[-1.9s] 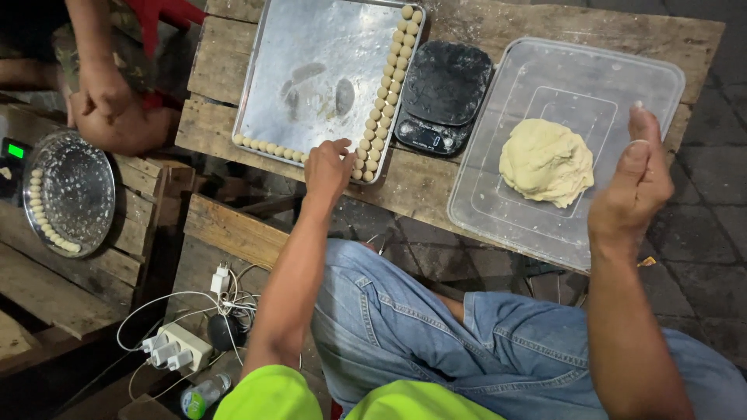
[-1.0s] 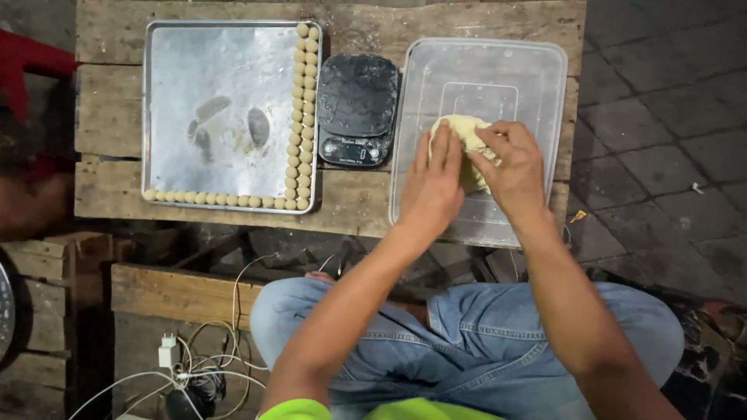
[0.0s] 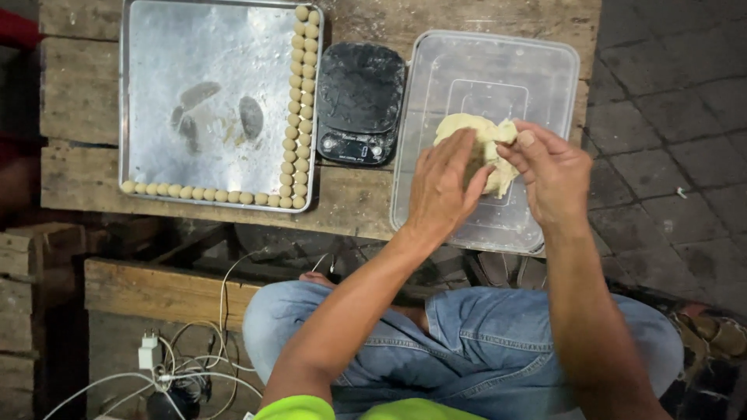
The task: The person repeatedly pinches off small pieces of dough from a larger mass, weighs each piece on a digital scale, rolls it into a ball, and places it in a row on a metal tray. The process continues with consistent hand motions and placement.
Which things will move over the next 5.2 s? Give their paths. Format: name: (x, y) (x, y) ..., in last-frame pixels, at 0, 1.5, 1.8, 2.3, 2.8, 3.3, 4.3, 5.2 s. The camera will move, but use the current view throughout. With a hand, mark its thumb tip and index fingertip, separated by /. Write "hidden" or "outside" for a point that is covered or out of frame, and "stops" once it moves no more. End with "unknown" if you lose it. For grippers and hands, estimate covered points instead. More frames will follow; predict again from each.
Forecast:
small dough piece: (505, 132) (365, 94) (365, 94) (365, 94) (368, 94) (365, 95) (491, 144) (503, 142)
left hand: (495, 173)/(477, 135) (470, 169)/(480, 154) (482, 166)/(481, 143) (443, 122)/(442, 111) (360, 92)/(350, 77) (331, 78)/(320, 62) (484, 154)/(490, 138) (498, 142)/(497, 124)
right hand: (522, 138)/(520, 127) (493, 157)/(498, 147) (501, 144)/(505, 136) (504, 142)/(491, 129) (502, 142)/(491, 137) (514, 137)/(505, 131) (489, 147)/(497, 127) (509, 148)/(519, 135)

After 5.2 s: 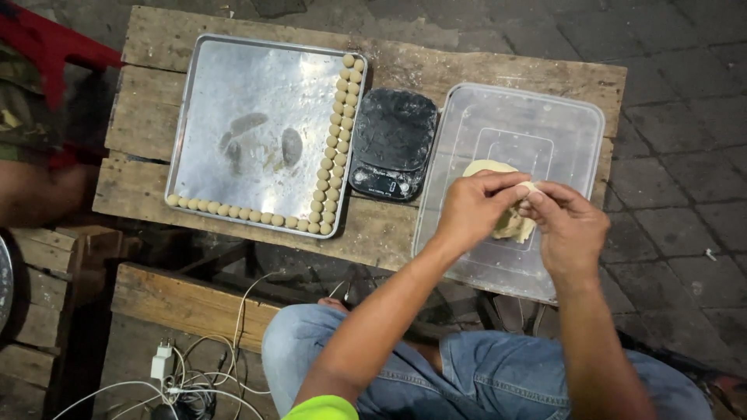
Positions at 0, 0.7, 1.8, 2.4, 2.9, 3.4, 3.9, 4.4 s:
small dough piece: (528, 188) (522, 186) hidden hidden hidden hidden hidden (330, 71)
left hand: (523, 187)/(523, 171) (527, 189)/(521, 178) (550, 177)/(567, 187) (559, 204)/(528, 207) (534, 190)/(556, 189) (549, 207)/(578, 224) (503, 191)/(507, 176) (336, 72)/(328, 63)
right hand: (533, 193)/(543, 182) (517, 193)/(529, 188) (539, 220)/(545, 183) (493, 235)/(513, 199) (516, 211)/(543, 177) (492, 246)/(516, 193) (569, 200)/(601, 154) (567, 186)/(592, 152)

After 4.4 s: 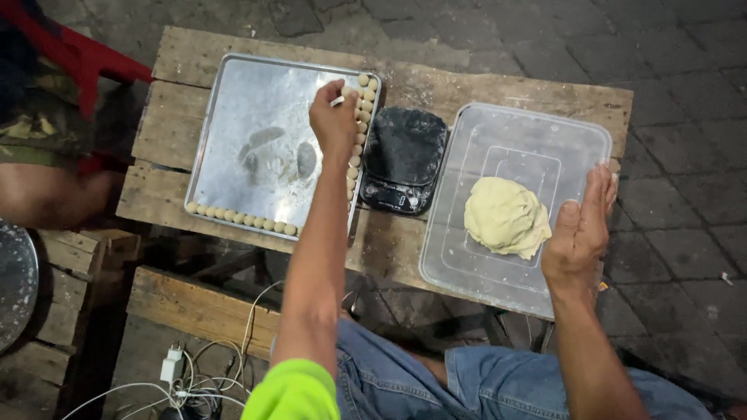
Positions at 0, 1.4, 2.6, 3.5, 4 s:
small dough piece: (348, 93) hidden (358, 81) stops
small dough piece: hidden hidden hidden (552, 202) (504, 186)
left hand: (353, 94)/(346, 86) (351, 72)/(348, 84) (499, 246)/(514, 205) (516, 245)/(512, 200) (497, 194)/(495, 183)
right hand: (572, 207)/(596, 175) (554, 199)/(579, 174) (519, 217)/(524, 203) (555, 207)/(562, 196) (531, 209)/(528, 187)

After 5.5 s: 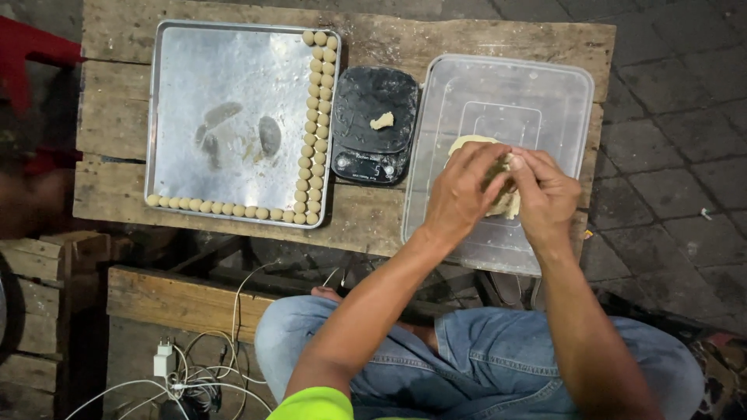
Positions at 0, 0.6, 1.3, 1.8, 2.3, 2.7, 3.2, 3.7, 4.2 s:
small dough piece: (382, 121) (382, 121) (382, 121) (382, 121) (467, 149) (506, 166) (510, 162) (505, 163) (504, 172)
left hand: (508, 172)/(506, 149) (385, 120)/(381, 114) (357, 120)/(352, 90) (378, 132)/(371, 104) (462, 151)/(467, 142) (498, 159)/(494, 152) (504, 162)/(503, 149) (503, 161)/(498, 155) (497, 164)/(497, 166)
right hand: (515, 157)/(509, 149) (516, 155)/(507, 148) (531, 151)/(524, 144) (520, 156)/(522, 146) (488, 171)/(504, 146) (513, 172)/(514, 162) (510, 170)/(514, 160) (500, 168)/(510, 158) (504, 176)/(513, 158)

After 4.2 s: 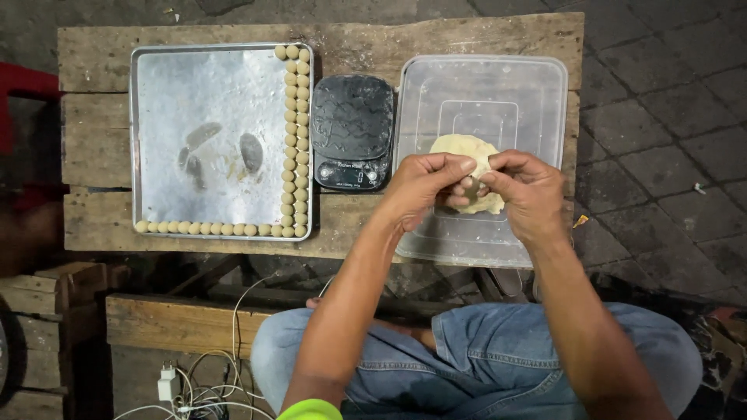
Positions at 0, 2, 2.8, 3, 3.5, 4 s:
small dough piece: (481, 170) hidden hidden hidden hidden (264, 73)
left hand: (472, 163)/(474, 165) (487, 233)/(487, 173) (482, 225)/(508, 176) (473, 175)/(506, 137) (476, 178)/(481, 167) (268, 79)/(262, 63)
right hand: (482, 174)/(490, 156) (538, 203)/(528, 163) (515, 202)/(533, 178) (469, 195)/(481, 169) (538, 173)/(544, 113) (549, 154)/(536, 116)

